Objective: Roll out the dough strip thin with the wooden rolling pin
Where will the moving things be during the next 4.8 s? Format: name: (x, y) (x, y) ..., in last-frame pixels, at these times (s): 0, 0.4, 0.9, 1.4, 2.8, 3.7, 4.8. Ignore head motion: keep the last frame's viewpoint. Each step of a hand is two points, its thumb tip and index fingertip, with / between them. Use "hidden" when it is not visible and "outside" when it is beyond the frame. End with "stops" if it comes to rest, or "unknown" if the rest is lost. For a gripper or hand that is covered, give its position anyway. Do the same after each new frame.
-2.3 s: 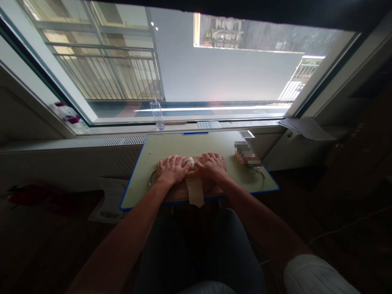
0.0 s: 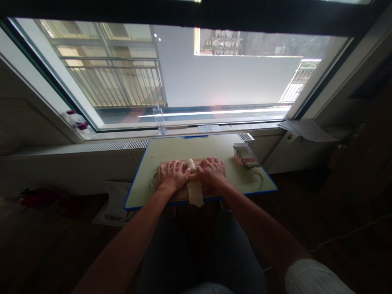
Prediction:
left hand: (189, 168)/(185, 165) (189, 168)/(185, 165) (189, 167)/(184, 164) (189, 167)/(183, 165) (189, 166)/(183, 161) (189, 159)/(185, 158) (190, 167)/(185, 163)
right hand: (200, 166)/(203, 164) (199, 166)/(203, 164) (198, 165)/(202, 163) (198, 165)/(203, 163) (197, 165)/(202, 162) (196, 159)/(201, 156) (199, 166)/(203, 163)

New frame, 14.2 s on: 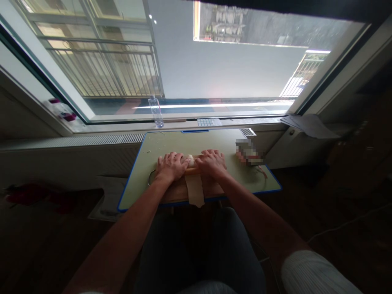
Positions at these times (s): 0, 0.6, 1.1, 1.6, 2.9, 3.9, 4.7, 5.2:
left hand: (189, 159)/(183, 158) (189, 165)/(184, 161) (189, 165)/(183, 161) (189, 163)/(184, 159) (189, 166)/(184, 162) stops
right hand: (198, 158)/(202, 154) (199, 164)/(204, 161) (199, 164)/(204, 161) (198, 162)/(203, 159) (199, 165)/(204, 162) stops

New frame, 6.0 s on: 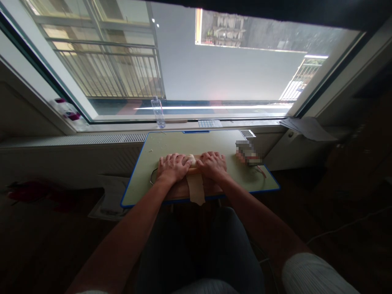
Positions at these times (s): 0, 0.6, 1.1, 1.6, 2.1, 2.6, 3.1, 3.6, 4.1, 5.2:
left hand: (190, 160)/(185, 157) (188, 166)/(185, 161) (187, 165)/(185, 161) (188, 157)/(183, 155) (187, 155)/(185, 154) (186, 157)/(185, 156) (186, 160)/(185, 156) (186, 166)/(184, 160) (184, 166)/(183, 159) (186, 157)/(185, 154)

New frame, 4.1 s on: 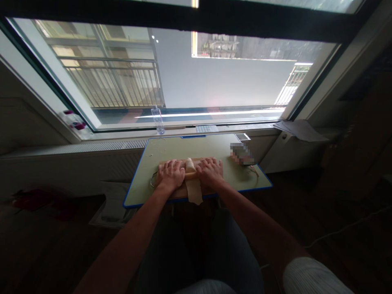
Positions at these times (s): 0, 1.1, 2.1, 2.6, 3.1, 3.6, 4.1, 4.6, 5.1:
left hand: (182, 168)/(181, 162) (183, 160)/(183, 158) (183, 169)/(182, 165) (184, 167)/(183, 164) (183, 162)/(183, 159) (184, 163)/(183, 159) (183, 166)/(183, 162) stops

